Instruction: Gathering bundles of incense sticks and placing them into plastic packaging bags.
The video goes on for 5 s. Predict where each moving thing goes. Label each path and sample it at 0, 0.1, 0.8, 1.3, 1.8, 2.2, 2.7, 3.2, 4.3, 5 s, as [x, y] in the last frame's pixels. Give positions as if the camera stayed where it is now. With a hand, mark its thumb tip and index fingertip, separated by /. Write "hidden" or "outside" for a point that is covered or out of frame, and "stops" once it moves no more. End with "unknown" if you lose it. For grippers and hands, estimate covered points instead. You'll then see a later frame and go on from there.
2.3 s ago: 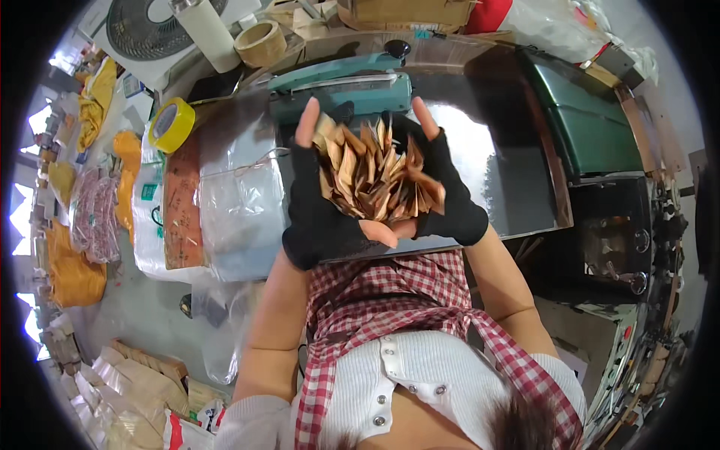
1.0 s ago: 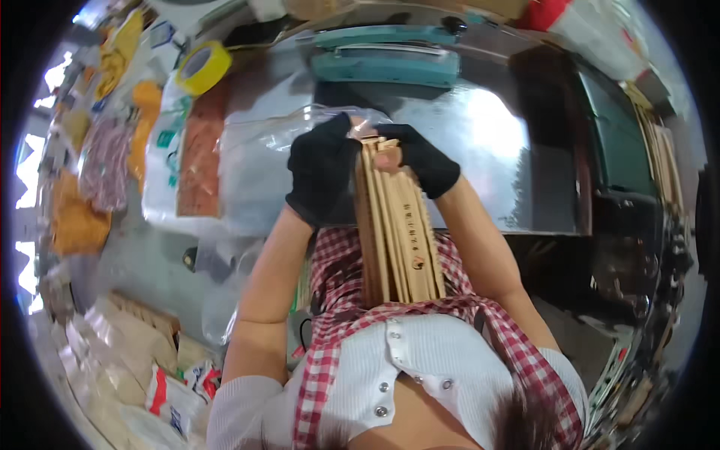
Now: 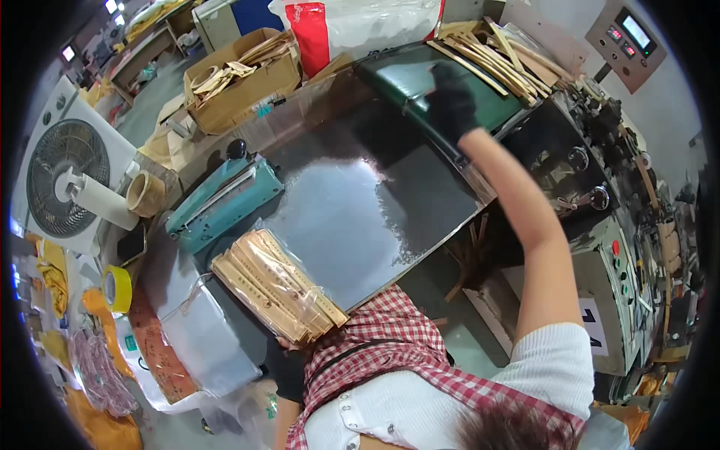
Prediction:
bundle of tan paper-wrapped sticks: [277, 288] [280, 285] [280, 288] [275, 287] [257, 295] [269, 296] [268, 298] [309, 332] [247, 387] [256, 278]
clear plastic bag: [277, 286] [280, 283] [277, 284] [271, 284] [256, 294] [266, 296] [267, 299] [306, 329] [229, 385] [250, 269]
few tan paper-wrapped sticks: hidden hidden hidden [334, 281] [294, 323] [297, 356] [288, 341] hidden hidden hidden
left hand: [290, 345]/[287, 346] [291, 341]/[289, 340] [298, 340]/[290, 339] [296, 325]/[290, 325] [279, 324]/[276, 327] [272, 337]/[273, 342] [280, 352]/[277, 356] [335, 401]/[331, 395] [283, 353]/[253, 329] [246, 276]/[229, 254]
right hand: [431, 88]/[432, 71] [467, 80]/[470, 63] [473, 49]/[474, 39] [368, 285]/[357, 270] [297, 334]/[275, 300] [347, 389]/[350, 380] [331, 309]/[326, 298] [385, 345]/[386, 342] [234, 370]/[236, 360] [228, 161]/[234, 140]

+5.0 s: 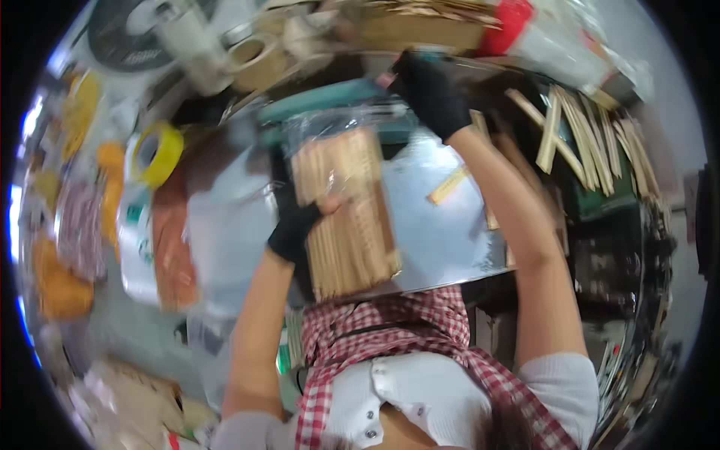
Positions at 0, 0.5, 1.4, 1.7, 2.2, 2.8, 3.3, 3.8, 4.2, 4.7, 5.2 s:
bundle of tan paper-wrapped sticks: [343, 214] [340, 225] [329, 216] [320, 219] [328, 218] [325, 221] [326, 213] [340, 216] [333, 221] stops
clear plastic bag: [341, 200] [342, 237] [329, 226] [319, 229] [327, 229] [324, 231] [329, 223] [342, 222] [341, 229] stops
small handful of tan paper-wrapped sticks: hidden hidden hidden hidden hidden hidden hidden [493, 146] [440, 238] [388, 301] [352, 280]
left hand: [335, 206]/[321, 173] [314, 268]/[322, 249] [368, 253]/[363, 226] [366, 260]/[357, 231] [367, 253]/[361, 226] [363, 251]/[364, 225] [361, 244]/[371, 215] [360, 288]/[355, 265] [362, 301]/[353, 269] [346, 277]/[345, 279] [350, 287]/[347, 289]
right hand: [382, 81]/[395, 66] [429, 222]/[435, 208] [617, 147]/[620, 137] [610, 122]/[616, 120] [582, 106]/[582, 100] [593, 138]/[601, 150] [482, 156]/[493, 129] [484, 161]/[489, 161] [440, 259]/[424, 237] [412, 329]/[422, 303] [423, 194]/[443, 186]

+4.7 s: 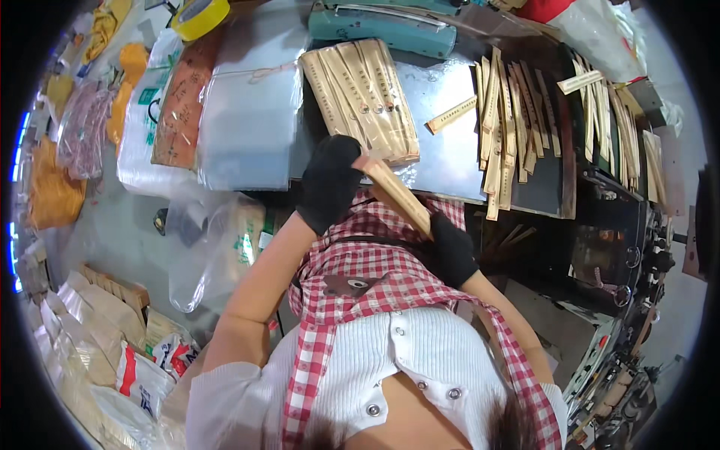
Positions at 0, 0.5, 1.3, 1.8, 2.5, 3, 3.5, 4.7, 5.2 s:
bundle of tan paper-wrapped sticks: [360, 103] [358, 106] [358, 107] [363, 108] [349, 90] stops
clear plastic bag: [362, 112] [358, 114] [360, 116] [363, 116] [343, 99] stops
bundle of tan paper-wrapped sticks: [512, 124] [512, 124] [512, 124] [512, 124] [512, 124] [491, 125] [489, 124] [438, 164] [443, 132]
small handful of tan paper-wrapped sticks: [396, 197] [364, 164] hidden hidden hidden hidden hidden hidden hidden
few tan paper-wrapped sticks: hidden [491, 111] [406, 211] [370, 166] hidden hidden hidden hidden hidden
left hand: [360, 153]/[359, 155] [359, 171]/[355, 173] [352, 161]/[352, 158] [353, 179]/[351, 179] [448, 121]/[423, 92] [496, 106]/[466, 72] [492, 91]/[467, 78] [461, 137]/[459, 132] [467, 114]/[462, 97]
right hand: [412, 243]/[429, 215] [454, 102]/[474, 102] [423, 260]/[422, 263] [366, 248]/[367, 255] [623, 110]/[624, 124] [533, 60]/[538, 65] [535, 81]/[543, 84] [451, 149]/[450, 141] [443, 126]/[450, 105]

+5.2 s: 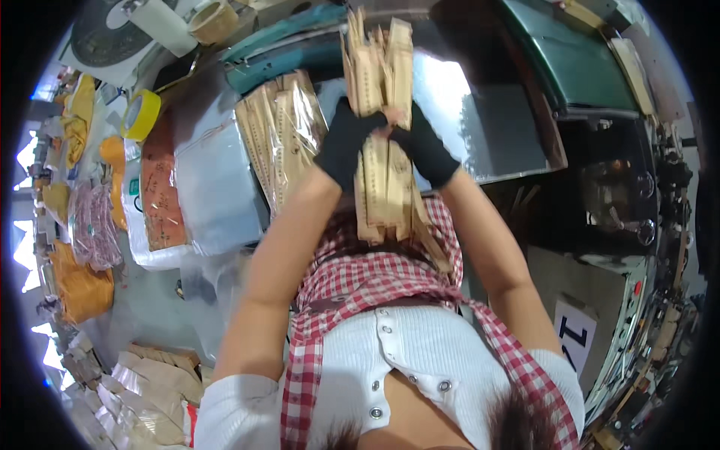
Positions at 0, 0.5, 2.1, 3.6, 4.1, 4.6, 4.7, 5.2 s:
bundle of tan paper-wrapped sticks: [382, 135] [372, 132] [400, 59] [348, 210] [336, 218] [313, 216] [317, 216] [332, 209]
clear plastic bag: hidden hidden hidden hidden [223, 199] [212, 205] [209, 196] [249, 178]
left hand: [390, 110]/[383, 94] [370, 103]/[357, 91] [409, 130]/[365, 63] [291, 206]/[283, 192] [229, 232]/[229, 228] [193, 205]/[195, 207] [186, 194]/[188, 193] [215, 173]/[219, 177]
right hand: [373, 132]/[377, 106] [438, 255]/[443, 238] [386, 139]/[414, 72] [329, 134]/[325, 136] [308, 137]/[313, 139] [279, 151]/[286, 154] [277, 150]/[278, 152] [288, 143]/[290, 149]

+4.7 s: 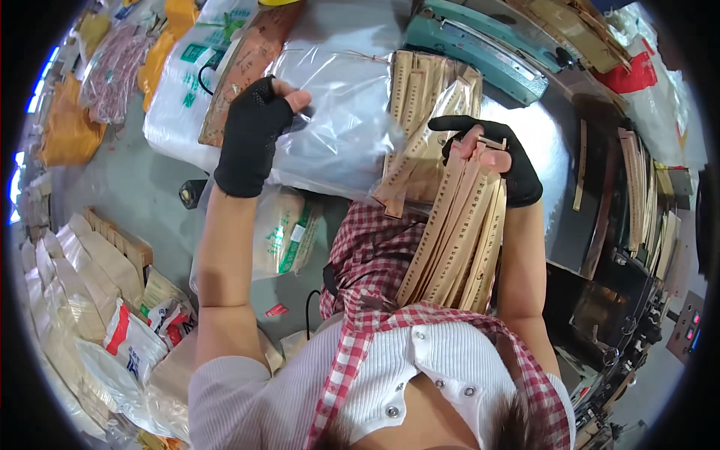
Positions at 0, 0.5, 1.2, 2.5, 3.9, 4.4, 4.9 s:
bundle of tan paper-wrapped sticks: [459, 227] [458, 221] [482, 220] [551, 153] [528, 205] [527, 206] [554, 216]
clear plastic bag: [338, 124] [403, 140] [494, 146] [567, 162] [541, 212] [543, 212] [566, 224]
left hand: [311, 102]/[308, 101] [366, 107]/[365, 113] [512, 238]/[513, 236] [536, 199]/[542, 110] [533, 232]/[533, 149] [526, 237]/[525, 186] [557, 252]/[586, 214]
right hand: [475, 150]/[457, 143] [466, 141]/[455, 143] [523, 180]/[490, 155] [627, 169]/[618, 166] [546, 243]/[574, 211] [553, 245]/[578, 218] [552, 244]/[574, 212]

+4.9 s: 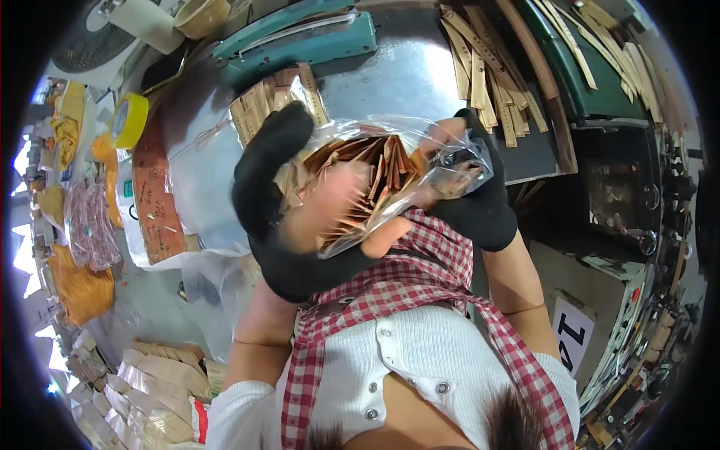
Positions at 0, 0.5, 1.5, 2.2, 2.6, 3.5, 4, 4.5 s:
bundle of tan paper-wrapped sticks: [366, 180] [409, 163] [400, 156] [393, 156] [394, 164] [347, 153] [338, 147] [347, 146]
clear plastic bag: [396, 174] [437, 161] [427, 162] [399, 167] [402, 168] [352, 161] [346, 165] [358, 163]
left hand: [395, 218]/[358, 165] [402, 216]/[410, 180] [404, 211]/[383, 165] [395, 208]/[389, 163] [395, 210]/[382, 161] [392, 202]/[327, 124] [370, 217]/[306, 110] [343, 177]/[325, 112]
right hand: [422, 196]/[424, 143] [432, 188]/[419, 126] [408, 195]/[435, 116] [417, 189]/[411, 153] [419, 196]/[425, 161] [414, 169]/[400, 135] [408, 176]/[390, 137] [410, 152]/[373, 113]

